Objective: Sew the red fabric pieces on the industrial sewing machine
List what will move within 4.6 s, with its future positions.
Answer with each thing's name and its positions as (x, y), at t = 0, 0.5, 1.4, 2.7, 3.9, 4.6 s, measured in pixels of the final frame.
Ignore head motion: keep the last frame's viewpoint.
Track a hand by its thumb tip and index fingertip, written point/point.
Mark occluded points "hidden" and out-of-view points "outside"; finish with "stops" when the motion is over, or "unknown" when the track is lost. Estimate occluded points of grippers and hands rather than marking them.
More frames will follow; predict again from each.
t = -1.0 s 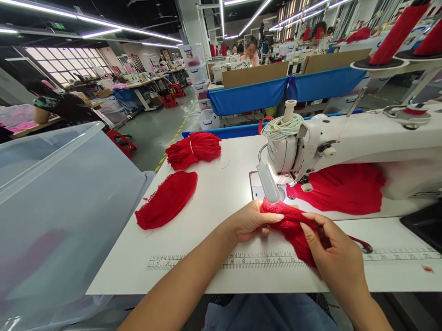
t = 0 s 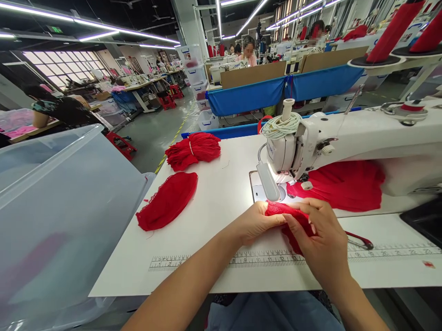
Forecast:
red fabric piece: (291, 223) (291, 228) (296, 235) (293, 256) (290, 256) (288, 242)
left hand: (301, 218)/(295, 223) (300, 219)/(294, 226) (275, 248)/(264, 202) (289, 234)/(292, 240) (286, 258)/(288, 261) (285, 232)/(290, 227)
right hand: (292, 212)/(289, 210) (295, 211)/(291, 213) (306, 243)/(291, 234) (303, 240)/(300, 242) (294, 241)/(292, 226) (311, 233)/(305, 229)

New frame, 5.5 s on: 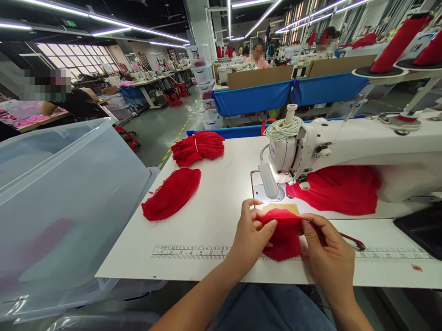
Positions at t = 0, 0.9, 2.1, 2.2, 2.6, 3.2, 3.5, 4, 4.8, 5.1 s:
red fabric piece: (283, 234) (292, 263) (273, 230) (273, 231) (277, 232) (275, 229) (272, 230) stops
red and black thread snips: (349, 240) (349, 240) (301, 214) (303, 212) (303, 212) (295, 219) (285, 218) stops
left hand: (280, 221)/(268, 207) (280, 236)/(271, 239) (284, 208)/(275, 209) (282, 206)/(273, 209) (283, 207)/(277, 205) (283, 206)/(273, 209) (283, 207)/(274, 210) (282, 208)/(274, 210) (283, 207)/(278, 210) (287, 210)/(283, 213)
right hand: (303, 221)/(299, 220) (290, 230)/(279, 232) (288, 212)/(288, 218) (291, 210)/(291, 220) (289, 209)/(286, 211) (291, 223)/(283, 210) (283, 221)/(277, 204) (283, 221)/(277, 205) stops

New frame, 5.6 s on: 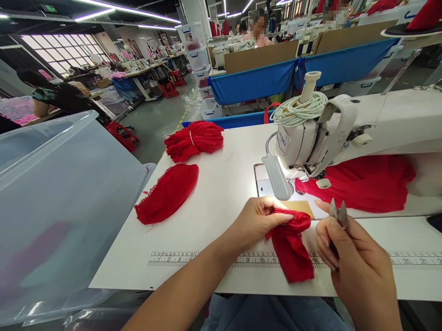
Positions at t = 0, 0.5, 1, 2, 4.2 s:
red and black thread snips: (339, 221) (329, 225) (335, 225) (337, 229) (357, 235)
left hand: (305, 222)/(292, 219) (303, 215)/(292, 221) (309, 228)/(289, 219) (305, 213)/(292, 223) (296, 216)/(276, 213)
right hand: (325, 221)/(316, 223) (306, 219)/(307, 220) (313, 220)/(312, 218) (312, 222)/(308, 221) unknown

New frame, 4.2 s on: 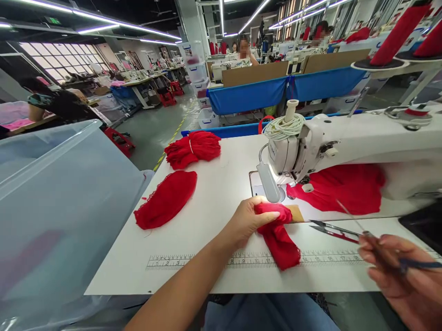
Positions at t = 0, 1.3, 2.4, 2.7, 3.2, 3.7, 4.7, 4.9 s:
red fabric piece: (278, 234) (279, 241) (277, 241) (278, 244) (277, 247) (280, 247) (279, 243) (278, 243)
wooden-handled awl with blue loop: hidden (305, 250) (304, 249) (305, 249) (301, 252) (318, 256) (308, 253) (308, 253)
left hand: (285, 216)/(269, 215) (287, 217)/(281, 217) (289, 219)/(280, 220) (289, 220)/(278, 221) (289, 224)/(278, 225) (291, 223)/(282, 225) (292, 225)/(282, 221) (294, 226)/(282, 222)

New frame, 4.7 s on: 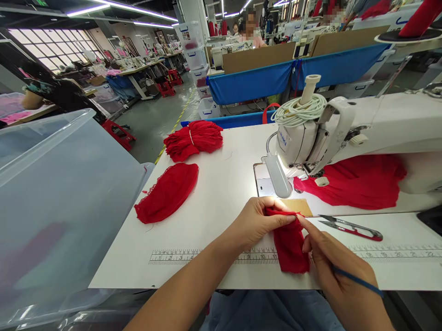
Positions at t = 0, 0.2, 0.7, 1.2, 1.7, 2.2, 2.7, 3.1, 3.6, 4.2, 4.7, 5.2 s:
red fabric piece: (289, 242) (289, 241) (290, 246) (293, 245) (290, 242) (291, 251) (289, 245) (281, 229) (290, 235) (285, 224) (287, 225) (284, 215)
wooden-handled awl with blue loop: (322, 253) (322, 252) (317, 252) (323, 252) (321, 249) (332, 241) (332, 236) (303, 270) (312, 238) (321, 271) (316, 250) (310, 255)
left hand: (306, 223)/(292, 218) (308, 224)/(293, 219) (306, 225)/(291, 222) (306, 221)/(293, 220) (307, 223)/(293, 221) (305, 234)/(296, 237) (302, 234)/(301, 232) (285, 212)/(285, 216) (292, 220)/(295, 218) (288, 214)/(291, 215) (289, 213)/(291, 214) (291, 218)/(292, 219)
right hand: (313, 246)/(297, 217) (311, 242)/(296, 218) (309, 235)/(298, 218) (309, 244)/(295, 219) (305, 237)/(294, 219) (312, 229)/(309, 228) (316, 221)/(307, 224) (304, 235)/(309, 258) (293, 226)/(294, 236) (312, 231)/(316, 253) (297, 227)/(296, 234) (299, 226)/(308, 233)

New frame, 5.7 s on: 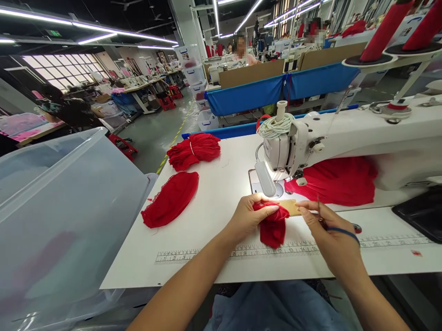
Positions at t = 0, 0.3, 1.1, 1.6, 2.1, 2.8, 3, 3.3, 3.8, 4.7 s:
red fabric piece: (273, 223) (273, 222) (280, 228) (278, 230) (277, 230) (277, 230) (276, 231) (276, 232) (277, 231) (285, 245)
wooden-handled awl with blue loop: (322, 222) (303, 217) (308, 230) (301, 237) (300, 237) (300, 237) (300, 236) (302, 234) (300, 235) (305, 226)
left hand: (282, 208)/(279, 208) (278, 202)/(270, 209) (280, 204)/(274, 212) (282, 206)/(274, 213) (281, 205)/(273, 215) (282, 205)/(273, 217) (281, 206)/(273, 216) (282, 205)/(275, 216) (283, 207)/(277, 214) (294, 228)/(293, 214)
right hand: (301, 209)/(298, 211) (284, 208)/(284, 215) (299, 217)/(287, 202) (299, 224)/(282, 214) (295, 224)/(279, 212) (296, 227)/(278, 206) (291, 225)/(278, 208) (287, 222)/(279, 212) (292, 226)/(279, 210) (287, 216)/(285, 217)

